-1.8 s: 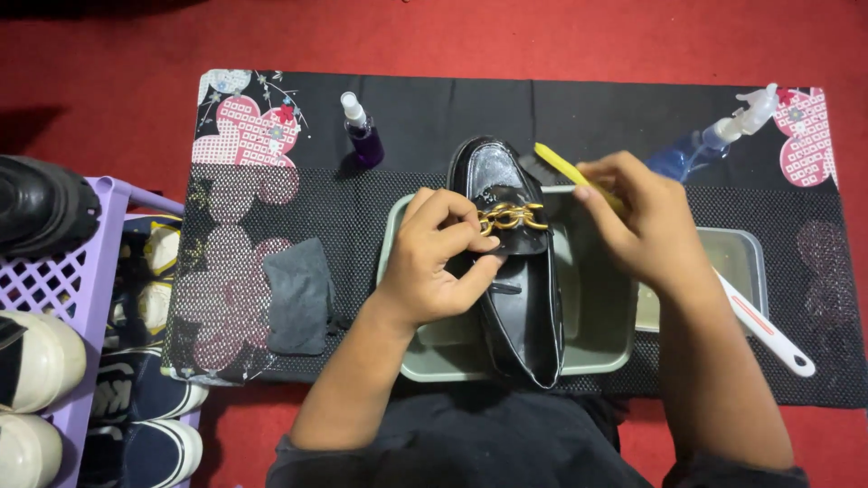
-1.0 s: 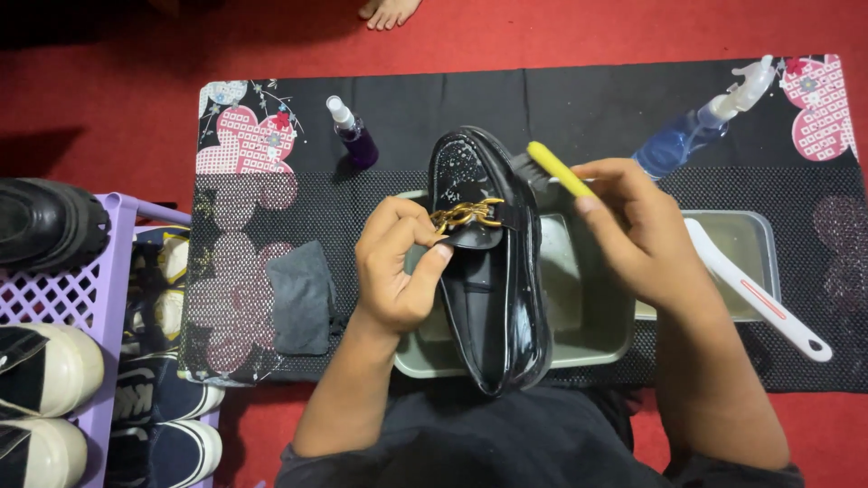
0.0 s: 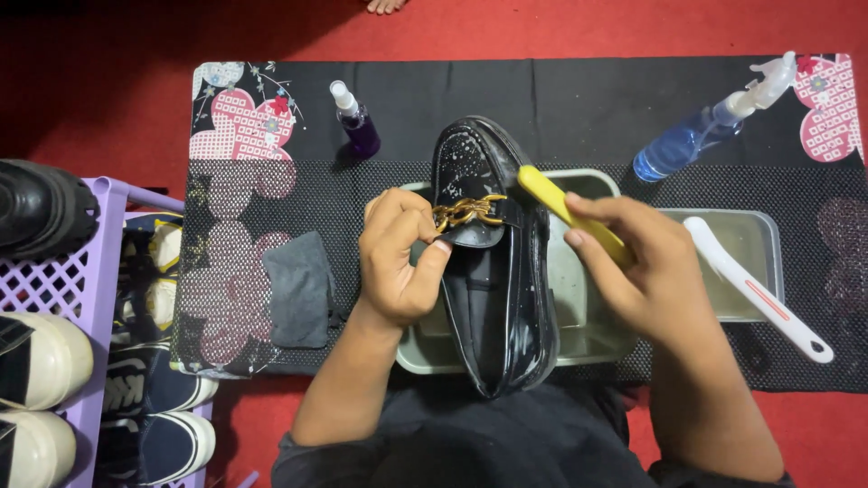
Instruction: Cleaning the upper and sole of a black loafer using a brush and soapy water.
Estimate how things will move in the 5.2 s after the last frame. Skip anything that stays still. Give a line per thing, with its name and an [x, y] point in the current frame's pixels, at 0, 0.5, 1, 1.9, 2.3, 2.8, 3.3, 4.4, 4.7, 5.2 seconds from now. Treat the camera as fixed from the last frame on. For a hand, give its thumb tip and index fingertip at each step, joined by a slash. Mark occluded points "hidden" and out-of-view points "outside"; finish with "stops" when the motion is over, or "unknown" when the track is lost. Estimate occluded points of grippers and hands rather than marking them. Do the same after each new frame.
black loafer with gold chain: [494, 255] [497, 254] [492, 256] [492, 254] [494, 252] [495, 253] [498, 255] [511, 250] [509, 249] [501, 248]
yellow brush: [570, 211] [543, 148] [569, 237] [553, 284] [566, 304] [579, 350] [582, 372] [627, 373] [620, 376] [500, 398]
left hand: [439, 242]/[426, 251] [443, 243]/[431, 254] [439, 241]/[427, 257] [437, 244]/[425, 259] [440, 246]/[425, 257] [445, 247]/[431, 258] [448, 247]/[436, 257] [484, 251]/[474, 245] [482, 251]/[474, 245] [410, 220]/[431, 221]
right hand: [570, 232]/[570, 206] [546, 176]/[544, 150] [579, 266]/[578, 236] [571, 300]/[574, 302] [597, 332]/[589, 316] [598, 361]/[591, 346] [603, 373]/[596, 365] [642, 391]/[639, 372] [634, 394]/[632, 375] [538, 415]/[524, 394]

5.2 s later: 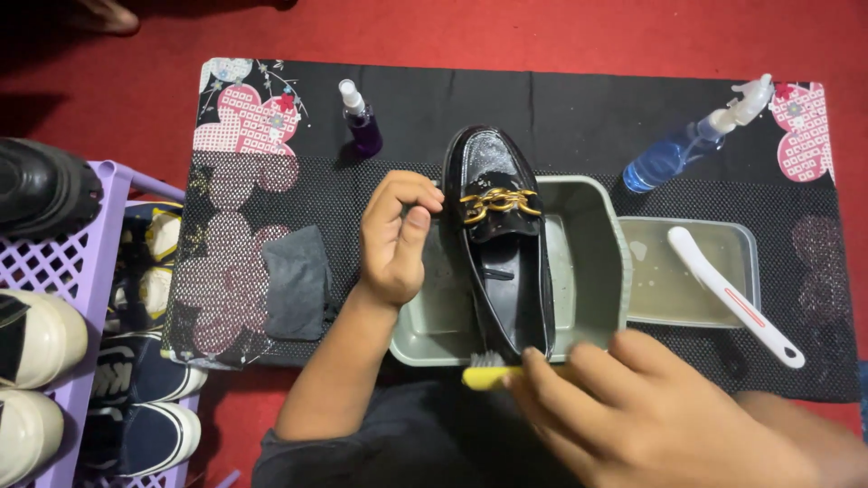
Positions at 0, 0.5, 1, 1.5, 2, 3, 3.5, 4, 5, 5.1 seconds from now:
black loafer with gold chain: [502, 244] [502, 244] [502, 244] [502, 244] [527, 247] [521, 244] [504, 249] [530, 211] [509, 227] [509, 227]
yellow brush: [496, 378] [391, 243] [499, 334] [709, 296] [686, 297] [678, 288] [668, 286] [672, 288] [694, 297] [694, 297]
left hand: [418, 208]/[436, 211] [354, 196]/[394, 195] [371, 201]/[402, 200] [427, 208]/[444, 212] [532, 248]/[531, 205] [468, 203]/[462, 204] [456, 214]/[452, 209] [508, 195]/[520, 193] [308, 225]/[303, 219] [291, 245]/[275, 230]
right hand: [532, 395]/[520, 375] [467, 248]/[474, 264] [634, 353]/[595, 317] [688, 315]/[699, 303] [668, 321]/[683, 306] [657, 332]/[660, 324] [654, 328]/[658, 322] [655, 328]/[658, 326] [607, 375]/[614, 368] [600, 375]/[606, 369]

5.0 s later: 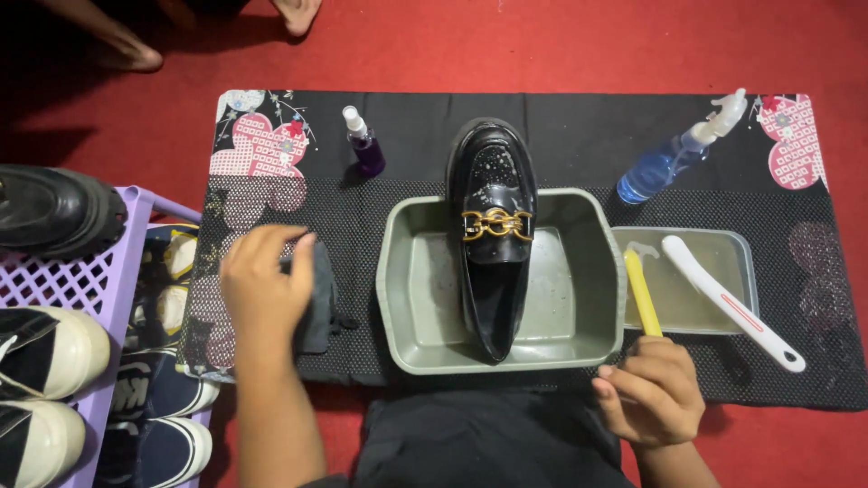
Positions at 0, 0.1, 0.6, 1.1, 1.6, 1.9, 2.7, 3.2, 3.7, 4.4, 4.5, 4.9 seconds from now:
black loafer with gold chain: [495, 240] [495, 240] [495, 240] [495, 240] [495, 240] [495, 240] [491, 226] [488, 210] stops
dark gray cloth with yellow patch: [316, 301] [311, 296] [326, 336] [538, 392] [564, 352] [628, 336] [557, 271] [497, 275] [488, 261] [472, 260] [470, 261] [477, 255]
left hand: [312, 239]/[308, 234] [296, 260]/[282, 246] [286, 307]/[300, 307] [477, 411]/[477, 398] [517, 395]/[535, 402] [500, 363]/[528, 310] [474, 263]/[497, 229] [406, 247]/[492, 210] [414, 250]/[484, 213] [415, 252]/[497, 223] [415, 256]/[505, 225] [422, 256]/[488, 215]
right hand: [600, 378]/[607, 371] [592, 378]/[599, 372] [550, 405]/[557, 391] [597, 408]/[600, 366] [584, 398]/[562, 337] [625, 339]/[622, 303] [569, 283]/[566, 255] [522, 304]/[500, 268] [514, 284]/[488, 252] [505, 276]/[471, 242] [502, 277]/[472, 242] [510, 281]/[497, 242]

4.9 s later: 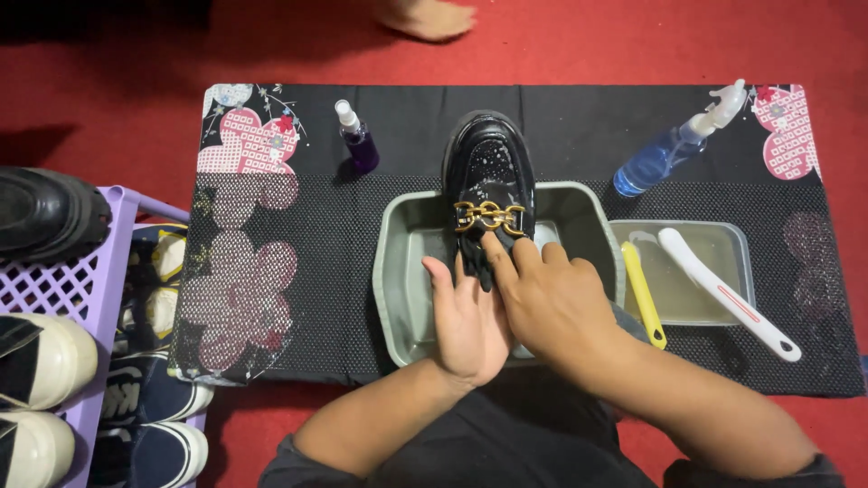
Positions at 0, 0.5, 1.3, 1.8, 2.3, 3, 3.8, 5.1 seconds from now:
dark gray cloth with yellow patch: [477, 255] [486, 259] [486, 242] [495, 246] [498, 253] [476, 251] [486, 254] [484, 264]
left hand: [424, 258]/[489, 214] [417, 255]/[480, 212] [420, 253]/[479, 205] [419, 256]/[484, 207] [413, 257]/[485, 205] [419, 257]/[491, 215] [430, 256]/[484, 212] [405, 256]/[486, 215]
right hand: [512, 281]/[498, 241] [516, 284]/[501, 233] [511, 260]/[509, 222] [512, 266]/[521, 226] [512, 282]/[518, 241] [494, 267]/[490, 246] [502, 261]/[505, 234] [515, 279]/[497, 260]

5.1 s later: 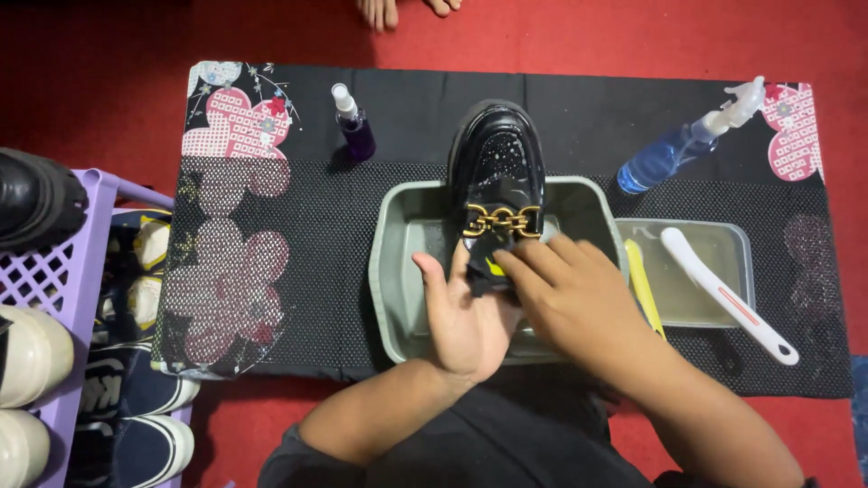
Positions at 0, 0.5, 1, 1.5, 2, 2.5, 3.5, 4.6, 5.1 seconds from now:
black loafer with gold chain: [498, 203] [498, 205] [496, 183] [498, 203] [496, 198] [499, 177] [501, 199] [489, 139] [487, 156]
dark gray cloth with yellow patch: [490, 263] [620, 312] [501, 227] [571, 221] [520, 248] [477, 237] [536, 262] [483, 209] [502, 221]
left hand: [409, 254]/[494, 213] [417, 249]/[484, 204] [427, 253]/[485, 207] [429, 247]/[490, 205] [434, 243]/[491, 201] [439, 245]/[529, 215] [422, 248]/[501, 212] [422, 251]/[492, 209] [415, 246]/[485, 200]
right hand: [522, 280]/[504, 260] [644, 267]/[626, 260] [533, 254]/[521, 222] [567, 237]/[572, 232] [538, 254]/[527, 234] [508, 255]/[486, 226] [567, 268]/[538, 241] [513, 201]/[481, 187] [527, 215]/[497, 192]

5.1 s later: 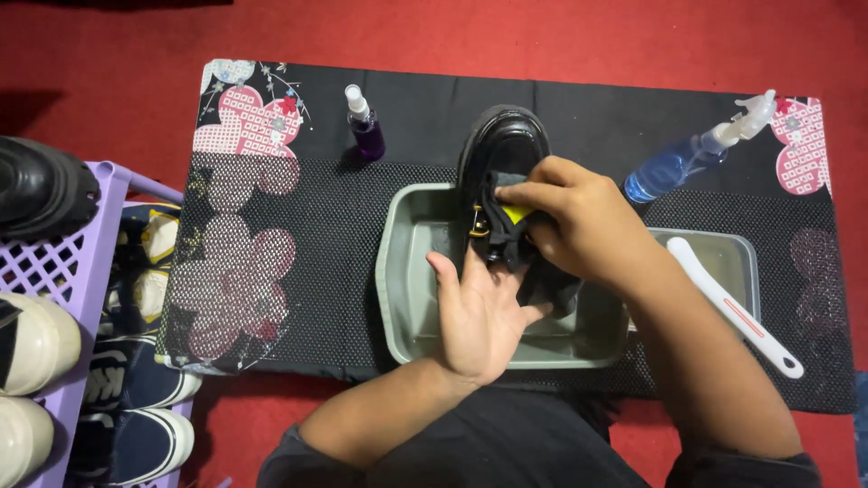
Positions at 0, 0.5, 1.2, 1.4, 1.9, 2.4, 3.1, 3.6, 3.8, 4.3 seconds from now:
black loafer with gold chain: [498, 160] [509, 209] [495, 204] [509, 208] [505, 207] [504, 210] [505, 214] [503, 210] [506, 208] [499, 212]
dark gray cloth with yellow patch: [510, 225] [744, 178] [525, 221] [521, 136] [547, 186] [511, 138] [475, 145] [544, 160] [559, 194] [504, 146]
left hand: [424, 247]/[494, 203] [432, 254]/[501, 206] [437, 246]/[497, 204] [437, 244]/[496, 203] [438, 242]/[498, 203] [435, 254]/[500, 202] [441, 248]/[508, 200] [436, 231]/[500, 200] [445, 230]/[509, 202] [452, 236]/[520, 207]
right hand: [535, 220]/[505, 196] [789, 127]/[809, 57] [543, 193]/[511, 170] [548, 143]/[523, 105] [562, 196]/[554, 148] [534, 145]/[517, 113] [496, 150]/[472, 125] [555, 183]/[539, 151] [564, 212]/[547, 212] [532, 159]/[508, 111]

